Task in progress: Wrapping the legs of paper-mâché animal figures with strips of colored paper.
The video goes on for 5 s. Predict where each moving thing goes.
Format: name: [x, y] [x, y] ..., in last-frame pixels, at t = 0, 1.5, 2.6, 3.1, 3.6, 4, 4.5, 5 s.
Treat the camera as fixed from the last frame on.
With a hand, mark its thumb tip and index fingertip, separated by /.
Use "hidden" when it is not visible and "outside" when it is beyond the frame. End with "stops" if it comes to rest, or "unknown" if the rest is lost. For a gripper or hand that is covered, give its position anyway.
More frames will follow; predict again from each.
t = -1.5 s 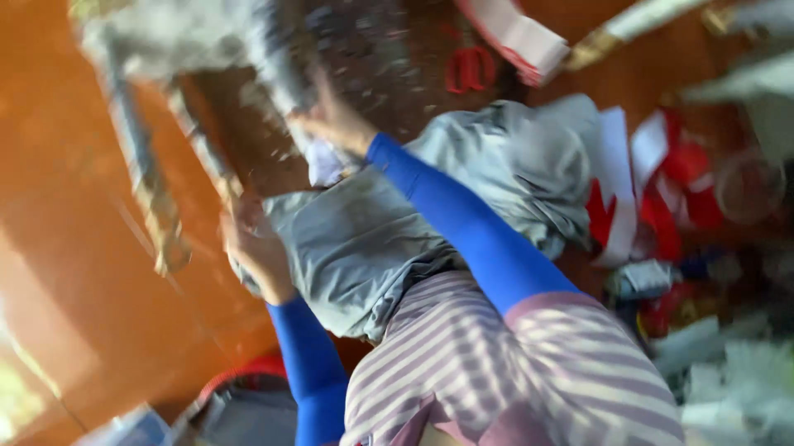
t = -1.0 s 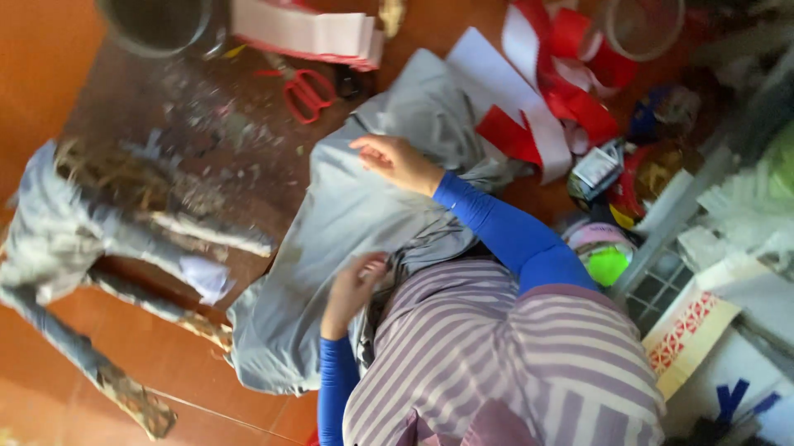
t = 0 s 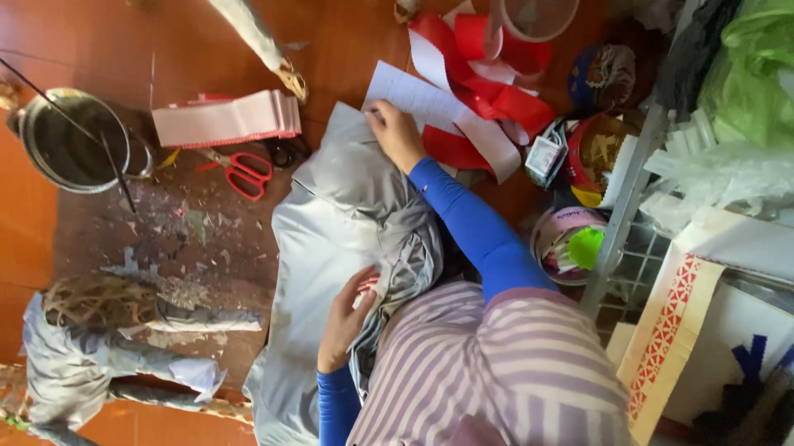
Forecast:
black paper sheet: hidden outside outside outside outside outside [581, 34] [429, 195]
left hand: [376, 292]/[374, 266] [373, 153]/[369, 149] [372, 153]/[370, 149] [371, 157]/[369, 153] [370, 147]/[370, 141] [415, 245]/[418, 216] [386, 272]/[385, 269] [424, 284]/[429, 267]
right hand: [367, 110]/[372, 106] [531, 27]/outside outside unknown

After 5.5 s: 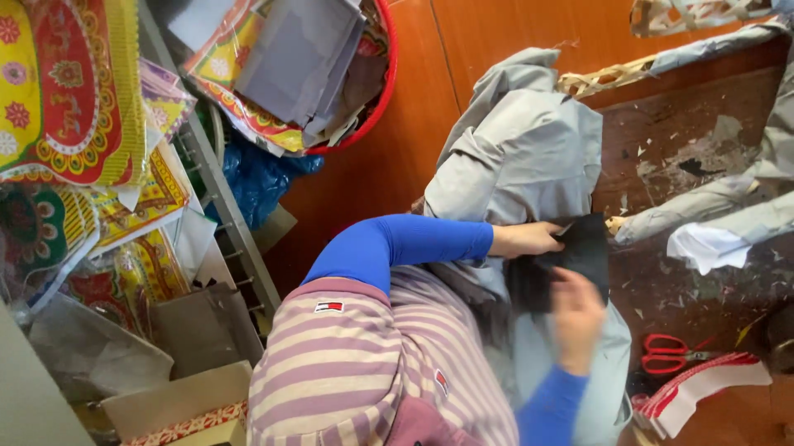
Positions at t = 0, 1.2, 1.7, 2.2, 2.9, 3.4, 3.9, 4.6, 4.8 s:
small paper-covered bamboo animal figure: [763, 204] [763, 204] [763, 204] outside outside outside outside [782, 237] [790, 240]
black paper sheet: [561, 260] [661, 228] outside outside outside outside outside [785, 304] [790, 313]
left hand: [571, 253]/[577, 250] [565, 210]/[566, 216] [569, 183]/[571, 204] [582, 189]/[588, 200] [584, 181]/[583, 202] [593, 225]/[603, 214] [600, 215]/[601, 207] [656, 216]/[659, 188] [662, 231]/[669, 197]
right hand: [558, 282]/[567, 268] [592, 260]/[606, 249] [617, 283]/[648, 277] [610, 242]/[629, 242] [570, 259]/[632, 238] [633, 240]/[644, 249] [643, 233]/[656, 241] [652, 220]/[681, 216] [649, 222]/[682, 217]

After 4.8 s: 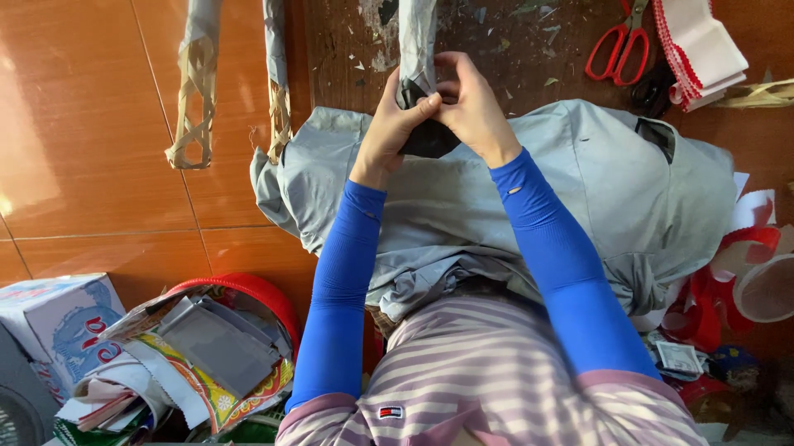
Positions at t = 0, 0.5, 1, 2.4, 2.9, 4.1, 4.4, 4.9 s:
small paper-covered bamboo animal figure: [417, 31] [413, 25] [415, 27] outside outside [475, 6] stops
black paper sheet: [424, 128] [437, 124] [437, 121] [413, 111] [415, 100] [481, 111] stops
red paper strip with white back: hidden hidden hidden hidden [677, 32] [573, 131] [526, 170] [678, 270]
white-backed paper strip with zigzag edge: hidden hidden hidden hidden [727, 13] [706, 154] [660, 225] [715, 292]
left hand: [432, 95]/[417, 60] [434, 103]/[414, 62] [438, 103]/[435, 100] [413, 78]/[422, 85] [412, 67]/[425, 68] [544, 168]/[542, 146] [544, 186]/[587, 132] [492, 289]/[529, 252]
right hand: [423, 102]/[432, 61] [473, 148]/[480, 135] [442, 123]/[447, 121] [567, 32]/[567, 26] [697, 42]/[706, 41] [606, 121]/[607, 117] [622, 169]/[546, 141] outside

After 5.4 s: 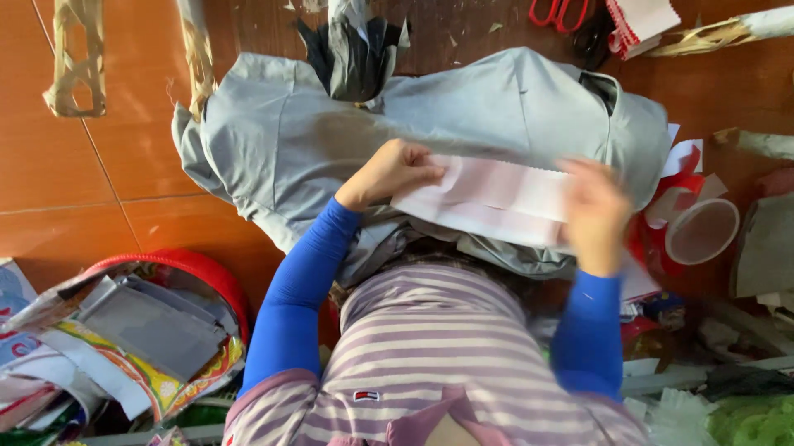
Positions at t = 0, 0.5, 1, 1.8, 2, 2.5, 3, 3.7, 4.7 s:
small paper-covered bamboo animal figure: [347, 12] [347, 12] [347, 12] [347, 12] [347, 12] [347, 12] outside outside outside
black paper sheet: [352, 59] [352, 59] [352, 59] [352, 59] [352, 59] [352, 59] [352, 74] [359, 70] [367, 66]
red paper strip with white back: [496, 192] [580, 63] outside outside [527, 41] [467, 33] [466, 40] [479, 33] [487, 29]
white-backed paper strip with zigzag edge: [490, 217] [508, 188] [519, 168] [513, 154] stops
left hand: [439, 175]/[429, 179] [419, 170]/[427, 157] [433, 165]/[440, 156] [375, 129]/[374, 123] [351, 122]/[349, 111] [313, 93]/[332, 72] [327, 62]/[334, 59] [332, 58]/[326, 57] [366, 37]/[360, 19]
right hand: [556, 191]/[567, 168] outside outside [517, 75]/[534, 37] [426, 118]/[414, 104] [349, 79]/[320, 48] [410, 84]/[401, 102] [388, 45]/[393, 31] [388, 46]/[389, 38]

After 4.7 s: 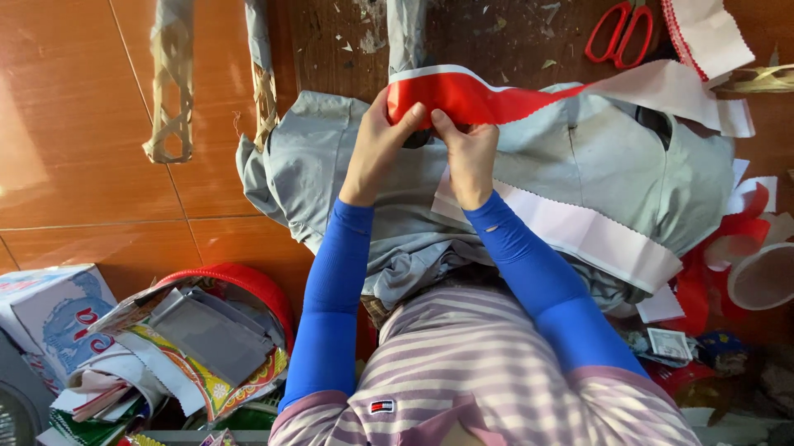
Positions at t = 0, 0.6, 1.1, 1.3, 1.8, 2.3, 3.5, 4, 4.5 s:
black paper sheet: [417, 139] [414, 142] [413, 145] [411, 142] [408, 141] [413, 141] [402, 136] stops
red paper strip with white back: [533, 99] [534, 89] [526, 55] [504, 86] [502, 94] [484, 88] [471, 69] [475, 45] [465, 50]
left hand: [416, 105]/[411, 84] [428, 103]/[417, 85] [378, 85]/[417, 86] [378, 93]/[420, 109] [425, 145]/[375, 85] [400, 146]/[382, 105] [417, 127]/[401, 97] [412, 115]/[404, 99] [419, 118]/[410, 98]
right hand: [436, 112]/[438, 102] [435, 116]/[445, 73] [388, 77]/[403, 47] [389, 82]/[383, 84] [394, 81]/[382, 70] [456, 112]/[448, 104] [427, 115]/[433, 105] [434, 104]/[431, 96] [444, 92]/[440, 91]

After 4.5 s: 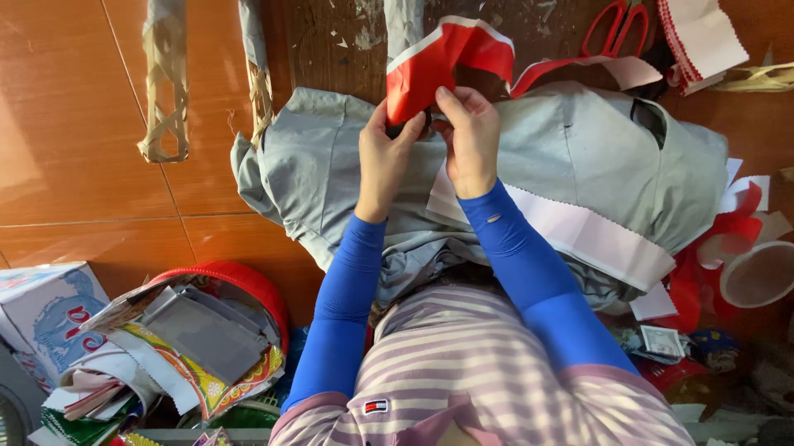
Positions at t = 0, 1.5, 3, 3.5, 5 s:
small paper-covered bamboo animal figure: [403, 22] [406, 24] outside outside outside
black paper sheet: [403, 129] [413, 147] [406, 162] [392, 169] [390, 167]
red paper strip with white back: [465, 47] [456, 84] [458, 45] [341, 68] [468, 63]
left hand: [418, 116]/[410, 95] [375, 118]/[303, 90] [417, 115]/[382, 75] [302, 36]/[203, 34] [411, 84]/[386, 70]
right hand: [444, 90]/[440, 88] [400, 72]/[388, 65] [378, 71]/[380, 76] [373, 74]/[407, 13] [558, 65]/[566, 53]

